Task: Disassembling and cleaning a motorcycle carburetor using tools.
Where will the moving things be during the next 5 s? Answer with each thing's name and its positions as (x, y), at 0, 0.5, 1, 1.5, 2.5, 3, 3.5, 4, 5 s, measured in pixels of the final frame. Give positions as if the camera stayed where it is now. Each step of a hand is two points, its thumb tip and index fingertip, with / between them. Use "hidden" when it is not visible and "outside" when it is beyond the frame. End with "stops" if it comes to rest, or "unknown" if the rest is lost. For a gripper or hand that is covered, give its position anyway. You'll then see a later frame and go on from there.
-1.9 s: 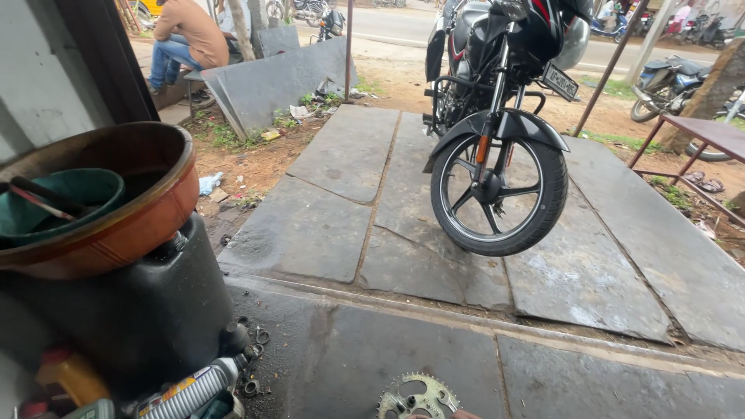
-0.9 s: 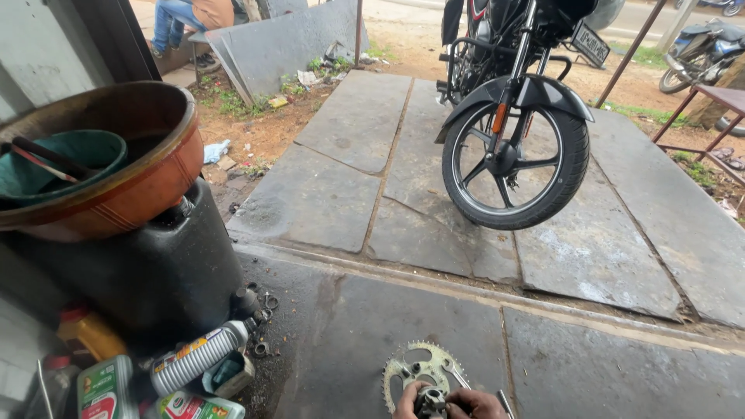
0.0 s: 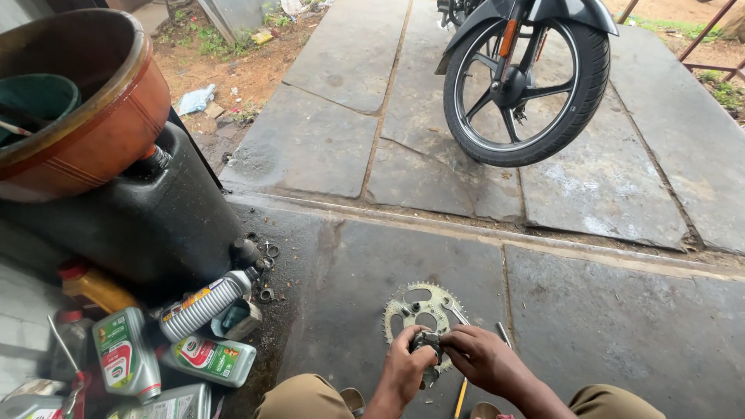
grey metal carburetor: (426, 349) (423, 349) (425, 337) (432, 336) (430, 337) (426, 340) (427, 332) (430, 336) (432, 338)
left hand: (431, 352)/(431, 335) (424, 345)/(429, 335) (434, 348)/(426, 324) (441, 351)/(429, 318) (438, 348)/(431, 320) (434, 348)/(430, 329) (438, 344)/(427, 317) stops
right hand: (447, 351)/(444, 342) (439, 353)/(436, 340) (446, 340)/(446, 346) (450, 336)/(451, 344) (449, 334)/(445, 337) (446, 346)/(443, 333) (447, 333)/(444, 337) stops

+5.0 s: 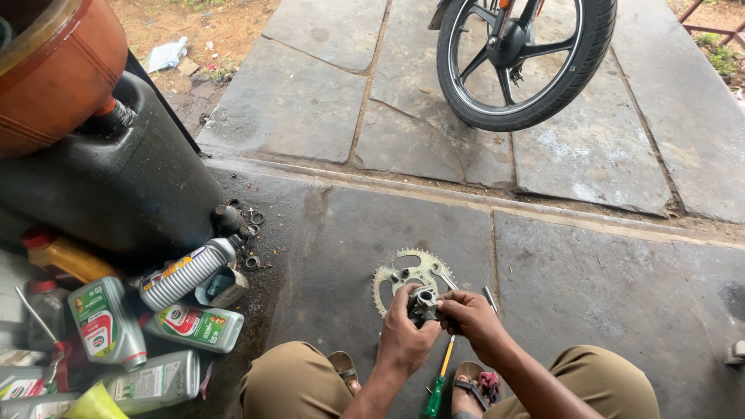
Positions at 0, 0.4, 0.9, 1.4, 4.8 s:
left hand: (432, 320)/(419, 288) (432, 321)/(421, 292) (427, 318)/(420, 291) (414, 312)/(409, 288) unknown
right hand: (440, 303)/(437, 307) (443, 307)/(444, 309) (439, 308)/(442, 302) (462, 286)/(474, 293) unknown

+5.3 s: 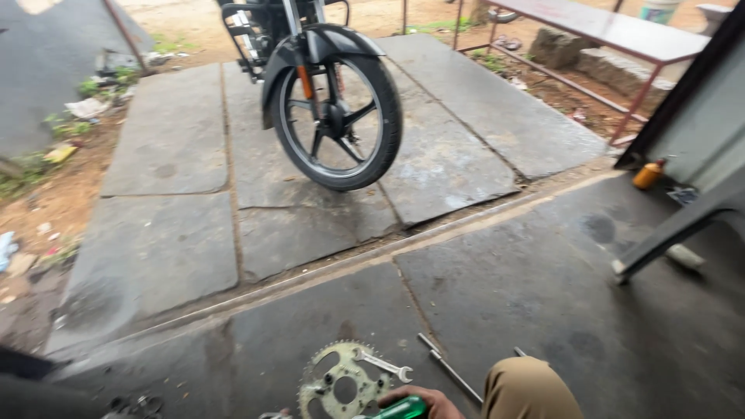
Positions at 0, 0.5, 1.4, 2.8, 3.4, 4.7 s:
green-handled screwdriver with yellow shaft: (398, 410) (424, 341) (404, 355) (397, 373) (401, 372) (396, 380)
right hand: (395, 413)/(384, 402) (437, 333)/(428, 325) (409, 359)/(413, 340) (398, 383)/(399, 354) (397, 385)/(395, 360) (390, 402)/(384, 372)

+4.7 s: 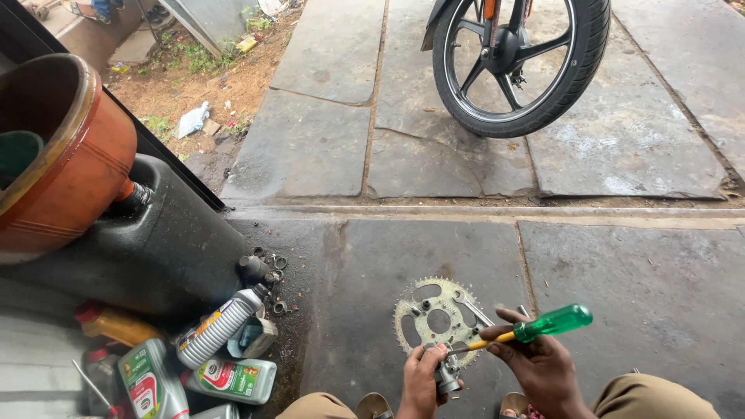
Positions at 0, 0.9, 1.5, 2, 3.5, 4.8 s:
grey metal carburetor: (442, 371) (444, 369) (441, 367) (442, 360) (450, 361) (453, 352)
green-handled screwdriver with yellow shaft: (514, 333) (530, 324) (531, 325) (535, 318) (536, 322) (488, 329)
left hand: (439, 346)/(444, 350) (446, 344)/(448, 351) (443, 346)/(446, 347) (442, 338)/(446, 344) (449, 340)/(451, 344) (457, 340)/(454, 333)
right hand: (497, 349)/(499, 321) (495, 344)/(495, 321) (488, 344)/(489, 321) (493, 337)/(495, 310) (499, 337)/(501, 313) (484, 344)/(489, 357)

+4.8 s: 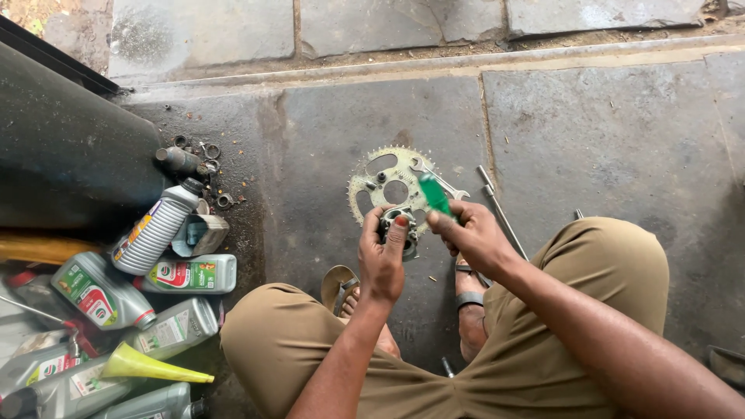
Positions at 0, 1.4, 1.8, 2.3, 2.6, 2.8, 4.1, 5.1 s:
grey metal carburetor: (398, 230) (410, 236) (395, 227) (394, 227) (391, 228) (391, 227) (382, 225) (366, 229)
green-handled screwdriver with yellow shaft: (436, 200) (357, 226) (353, 223) (363, 245) (377, 261) (377, 260) (367, 260) (357, 264)
small brass screw: hidden hidden hidden (414, 229) (420, 223) (419, 226) (442, 185) hidden
left hand: (400, 219)/(400, 210) (437, 242)/(399, 207) (415, 224)/(392, 207) (401, 216)/(385, 204) (387, 214)/(383, 204) (388, 214)/(383, 204) (369, 206)/(373, 198) (349, 202)/(359, 201)
right hand: (432, 217)/(438, 229) (421, 227)/(417, 242) (416, 231)/(419, 232) (417, 229)/(414, 229) (427, 224)/(415, 218) (429, 222)/(414, 215) (452, 182)/(445, 175) (433, 214)/(434, 206)

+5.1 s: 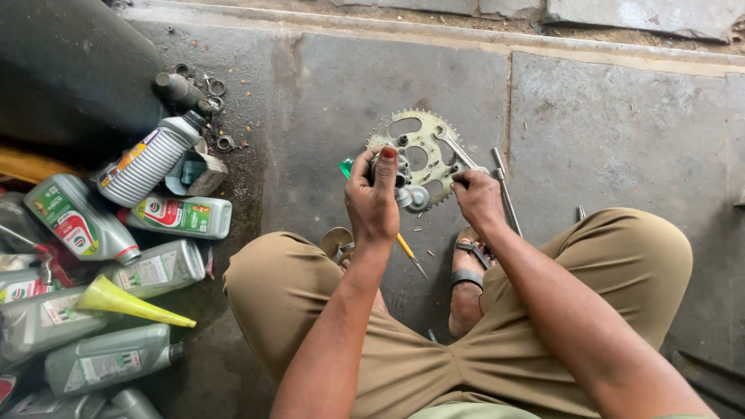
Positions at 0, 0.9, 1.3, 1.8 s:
green-handled screwdriver with yellow shaft: (385, 220) (385, 220) (390, 222) (410, 226)
left hand: (389, 151)/(394, 154) (391, 150)/(394, 154) (394, 151)/(401, 157) (374, 149)/(404, 153)
right hand: (452, 183)/(454, 176) (458, 190)/(466, 178) (431, 187)/(434, 183) (436, 186)/(428, 180)

